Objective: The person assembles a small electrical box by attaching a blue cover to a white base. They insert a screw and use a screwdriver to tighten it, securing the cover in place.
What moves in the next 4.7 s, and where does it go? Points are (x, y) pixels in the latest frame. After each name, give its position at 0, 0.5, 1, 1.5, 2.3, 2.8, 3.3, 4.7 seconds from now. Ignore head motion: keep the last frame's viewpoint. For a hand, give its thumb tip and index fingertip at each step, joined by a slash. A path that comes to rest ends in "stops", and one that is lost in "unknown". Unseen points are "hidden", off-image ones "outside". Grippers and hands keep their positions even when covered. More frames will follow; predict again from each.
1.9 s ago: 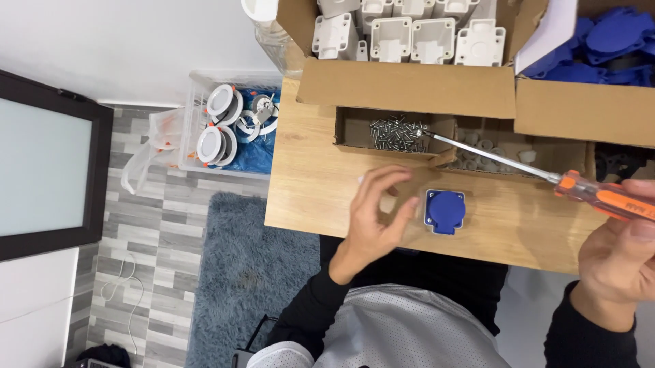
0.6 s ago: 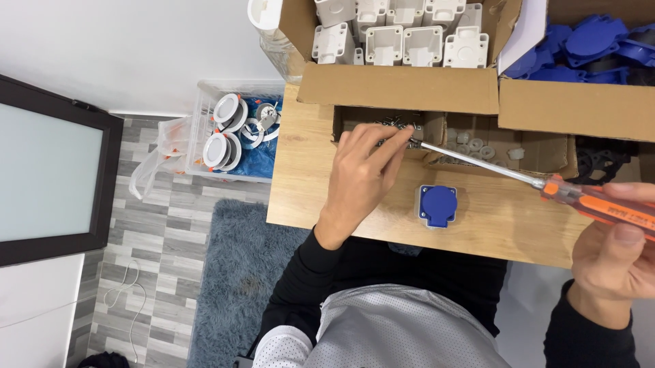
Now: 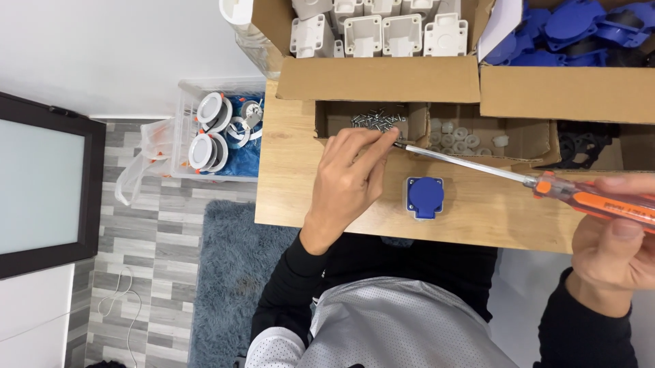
orange-handled screwdriver: (549, 187) (542, 206) (552, 219) (510, 204) (497, 205) stops
small metal screw: (394, 144) (398, 180) (444, 213) (435, 202) hidden hidden hidden hidden
left hand: (376, 147)/(395, 134) (391, 181)/(396, 174) (433, 232)/(440, 183) (432, 220)/(432, 182) stops
right hand: (630, 221)/(612, 195) (620, 234)/(596, 202) (616, 242)/(588, 194) (551, 217)/(556, 179) (500, 227)/(517, 187) (484, 224)/(512, 182) (535, 215)/(505, 188) (473, 219)/(511, 187)

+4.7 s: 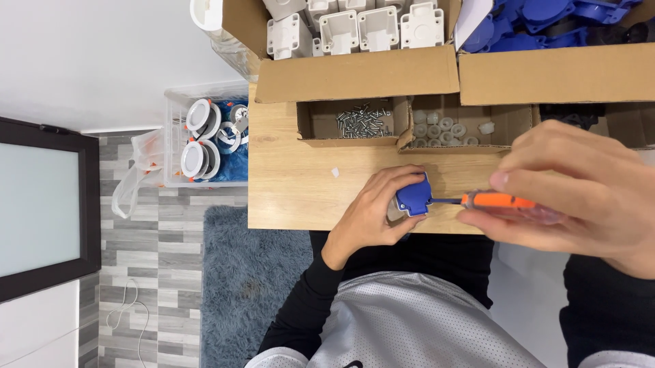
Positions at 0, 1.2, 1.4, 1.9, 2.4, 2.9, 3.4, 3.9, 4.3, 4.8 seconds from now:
orange-handled screwdriver: (485, 201) (485, 207) (489, 208) (486, 205) (484, 215) (483, 202) (482, 204) (480, 204) (480, 211) (479, 205)
right hand: (462, 216)/(496, 182) (488, 234)/(489, 188) (532, 221)/(488, 193) (447, 232)/(495, 174) (505, 234)/(486, 197) (456, 225)/(492, 172) (478, 234)/(486, 182) (477, 227)/(481, 181) (492, 235)/(483, 197) (451, 230)/(483, 174)

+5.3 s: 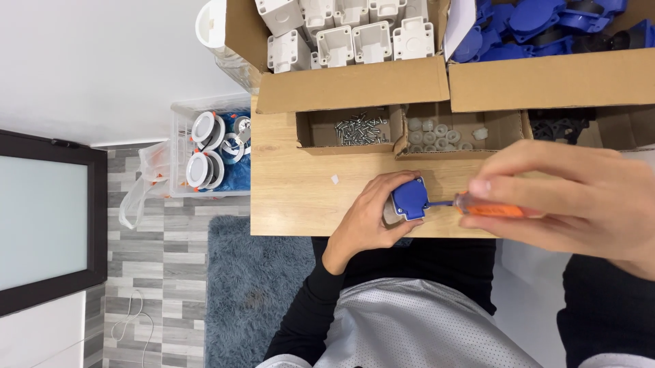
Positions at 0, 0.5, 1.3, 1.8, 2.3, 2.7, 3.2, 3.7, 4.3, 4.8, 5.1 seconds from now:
orange-handled screwdriver: (475, 205) (527, 211) (540, 195) (484, 194) (460, 191) (462, 185) stops
white electrical box with blue cover: (408, 199) (408, 200) (404, 199) (400, 206) (416, 208) (427, 214) (418, 211) (423, 213) (419, 211) (415, 217) (418, 218)
left hand: (423, 222)/(416, 177) (422, 223)/(417, 179) (431, 225)/(393, 173) (418, 226)/(398, 182) (417, 232)/(407, 191) (421, 224)/(422, 190) (422, 234)/(407, 176) (417, 238)/(405, 177) (417, 242)/(407, 182) (410, 235)/(412, 187) (415, 243)/(411, 188)
right hand: (473, 223)/(476, 183) (528, 198)/(584, 166) (573, 201)/(617, 196) (497, 208)/(513, 197) (480, 200)/(494, 188) (443, 225)/(445, 181) (423, 247)/(440, 187) (441, 233)/(438, 191) (447, 222)/(440, 179) (430, 245)/(439, 206) (441, 244)/(440, 186)

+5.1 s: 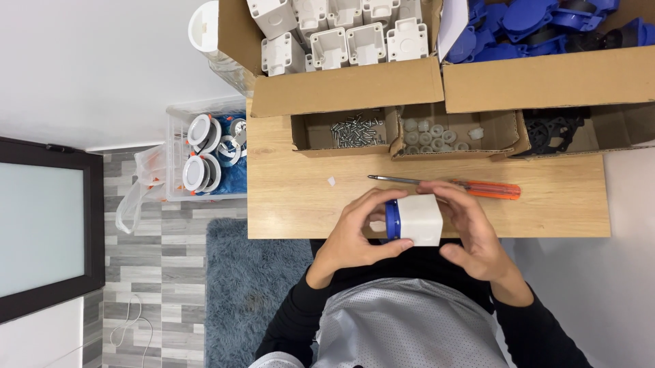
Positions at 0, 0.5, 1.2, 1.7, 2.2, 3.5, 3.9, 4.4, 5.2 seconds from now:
white electrical box with blue cover: (413, 220) (412, 219) (410, 219) (407, 221) (410, 222) (406, 226) (408, 222) (407, 226) (402, 229)
left hand: (412, 245)/(407, 190) (411, 244)/(405, 187) (409, 243)/(403, 192) (412, 244)/(404, 191) (411, 250)/(402, 194) (407, 252)/(392, 194) (410, 250)/(401, 203) (413, 252)/(403, 204) (409, 260)/(401, 208)
right hand: (437, 245)/(435, 187) (426, 244)/(432, 193) (420, 249)/(425, 188) (417, 249)/(421, 194) (420, 244)/(420, 192) (420, 249)/(422, 200) (432, 234)/(420, 185) (427, 234)/(417, 189) (424, 240)/(414, 196)

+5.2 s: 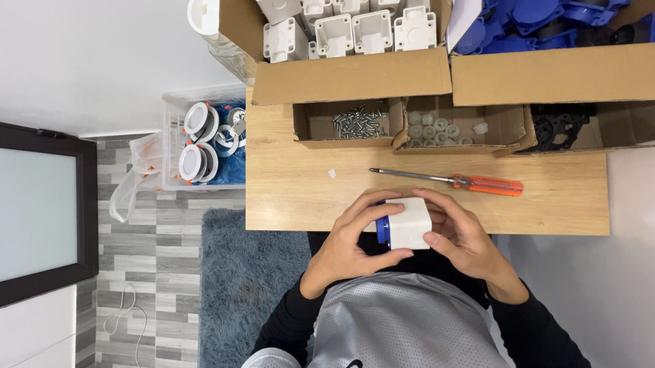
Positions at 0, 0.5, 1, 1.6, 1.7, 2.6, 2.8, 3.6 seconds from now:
white electrical box with blue cover: (404, 224) (399, 226) (404, 228) (403, 226) (399, 225) (235, 153) (253, 165) hidden
left hand: (412, 255)/(405, 202) (408, 258)/(398, 197) (408, 252)/(403, 202) (403, 260)/(391, 198) (399, 255)/(389, 203) (246, 159)/(228, 147) (255, 163)/(247, 156) (237, 16)/outside
right hand: (426, 235)/(417, 190) (417, 246)/(417, 191) (421, 242)/(414, 198) (428, 239)/(424, 200) (423, 240)/(420, 207) (378, 225)/(372, 215) (377, 224)/(372, 216) (382, 228)/(378, 219)

